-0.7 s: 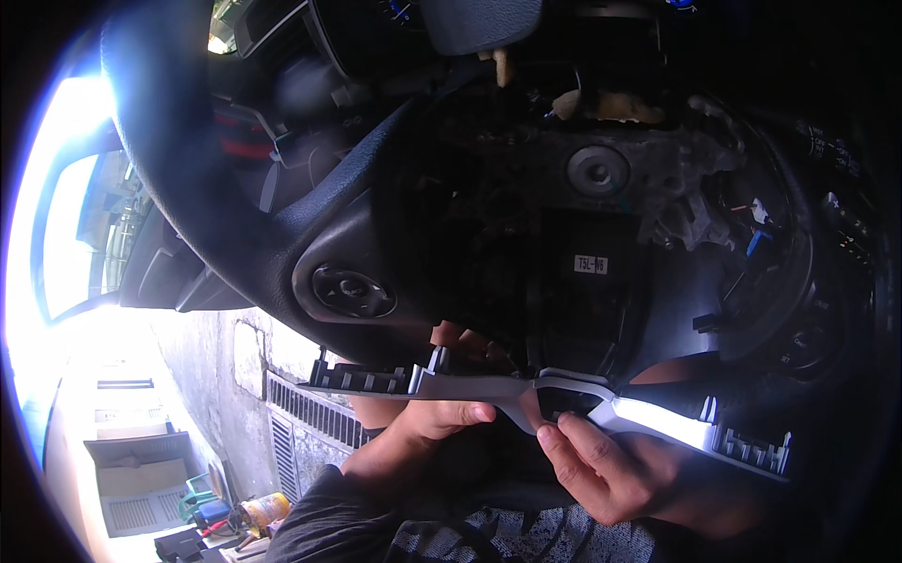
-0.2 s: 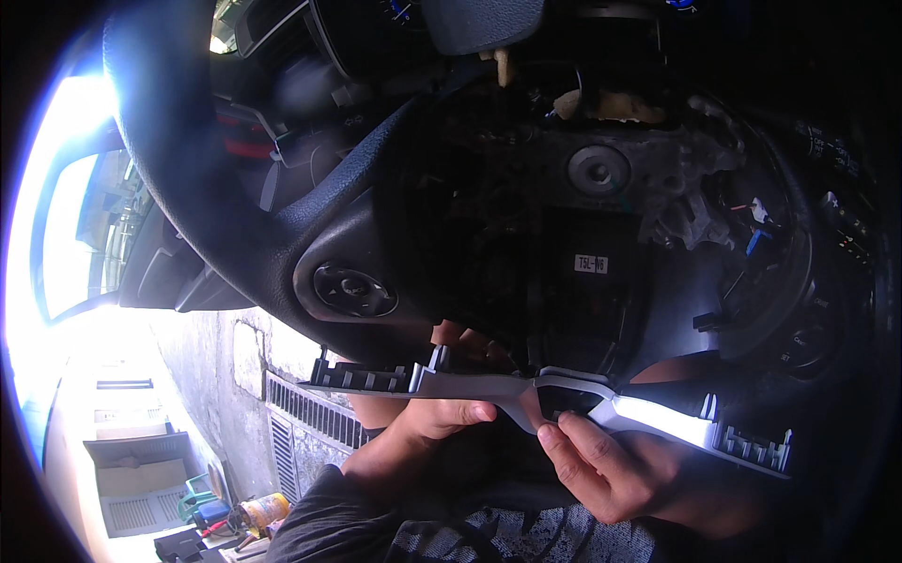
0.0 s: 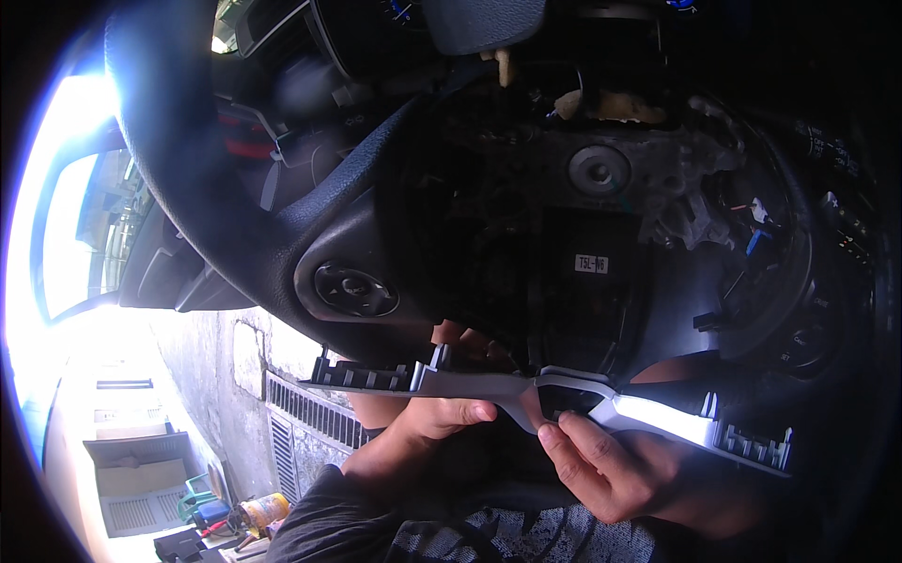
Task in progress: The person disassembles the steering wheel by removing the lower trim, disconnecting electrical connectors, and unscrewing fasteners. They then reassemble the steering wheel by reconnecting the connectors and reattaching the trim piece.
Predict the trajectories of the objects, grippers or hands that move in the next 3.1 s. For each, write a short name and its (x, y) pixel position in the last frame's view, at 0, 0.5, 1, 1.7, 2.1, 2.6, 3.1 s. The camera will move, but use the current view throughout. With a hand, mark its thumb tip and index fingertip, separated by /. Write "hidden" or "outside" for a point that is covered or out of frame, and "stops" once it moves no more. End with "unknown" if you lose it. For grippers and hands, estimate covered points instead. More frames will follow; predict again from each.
silver steering wheel trim: (562, 391) (564, 388) (563, 385) (572, 364) (574, 355) (584, 353) (584, 351)
left hand: (484, 415)/(456, 301) (484, 413)/(454, 293) (443, 387)/(457, 344) (475, 251)/(468, 227) (483, 247)/(479, 230) (503, 259)/(506, 256) (506, 295)/(496, 274)
right hand: (557, 446)/(548, 428) (560, 444)/(550, 426) (564, 441)/(552, 424) (564, 425)/(560, 423) (571, 417)/(556, 415) (577, 419)/(566, 410) (577, 419)/(563, 410)

